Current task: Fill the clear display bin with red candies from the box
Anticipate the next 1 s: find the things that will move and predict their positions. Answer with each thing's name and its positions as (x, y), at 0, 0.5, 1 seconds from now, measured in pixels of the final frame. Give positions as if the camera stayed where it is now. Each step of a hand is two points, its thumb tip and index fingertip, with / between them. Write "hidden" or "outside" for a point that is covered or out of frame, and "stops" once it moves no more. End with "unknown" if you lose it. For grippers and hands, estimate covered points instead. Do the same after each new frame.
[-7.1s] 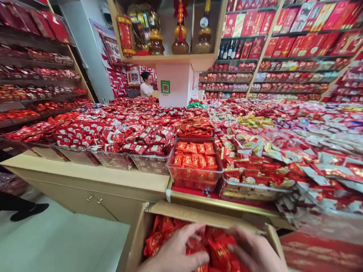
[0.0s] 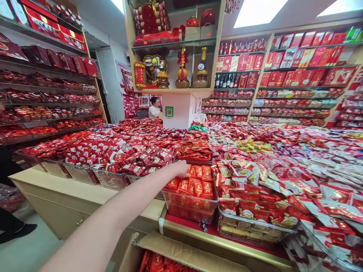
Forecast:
left hand: (190, 177)/(191, 169) outside (197, 266)/(198, 258)

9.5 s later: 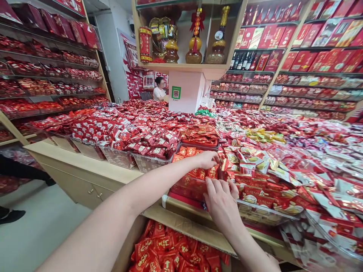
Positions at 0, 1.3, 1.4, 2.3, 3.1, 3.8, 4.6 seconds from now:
red candy packet with gold print: hidden (197, 211) (194, 209) (215, 174) (212, 159) hidden hidden
left hand: (216, 166)/(219, 164) (201, 218)/(199, 209) (195, 211)/(194, 201) (216, 177)/(215, 172) (214, 165)/(218, 163) outside (195, 266)/(194, 270)
right hand: (210, 192)/(206, 179) (203, 218)/(201, 210) (203, 217)/(200, 208) (218, 195)/(213, 185) (231, 256)/(226, 251) outside/(221, 270) (210, 251)/(212, 264)

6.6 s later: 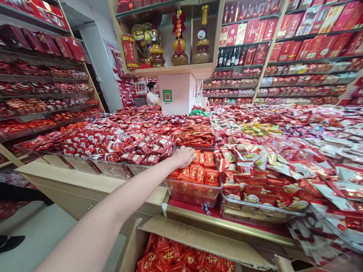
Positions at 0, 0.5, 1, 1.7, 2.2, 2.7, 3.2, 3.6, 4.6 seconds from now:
red candy packet with gold print: hidden hidden hidden (207, 266) (201, 257) (199, 267) (184, 176) hidden hidden
red candy packet with gold print: hidden hidden hidden hidden hidden hidden (212, 209) (201, 166) (194, 169)
left hand: (196, 158)/(197, 153) (189, 217)/(205, 209) outside (209, 269)/(207, 251) outside/(200, 246) outside/(198, 259) (184, 180)/(192, 175) (182, 180)/(188, 182) (179, 176)/(184, 176)

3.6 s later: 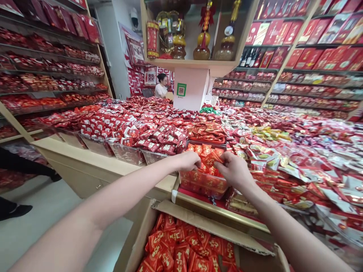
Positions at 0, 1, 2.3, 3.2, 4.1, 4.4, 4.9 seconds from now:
red candy packet with gold print: (218, 157) (208, 161) hidden hidden hidden hidden hidden
left hand: (196, 169)/(201, 171) (193, 165)/(196, 166) (208, 201)/(212, 197) outside outside/(183, 251) outside/(187, 239) (196, 254)/(197, 232)
right hand: (217, 163)/(222, 166) (213, 166)/(208, 160) outside outside outside/(231, 244) outside/(227, 245) outside/(228, 259)

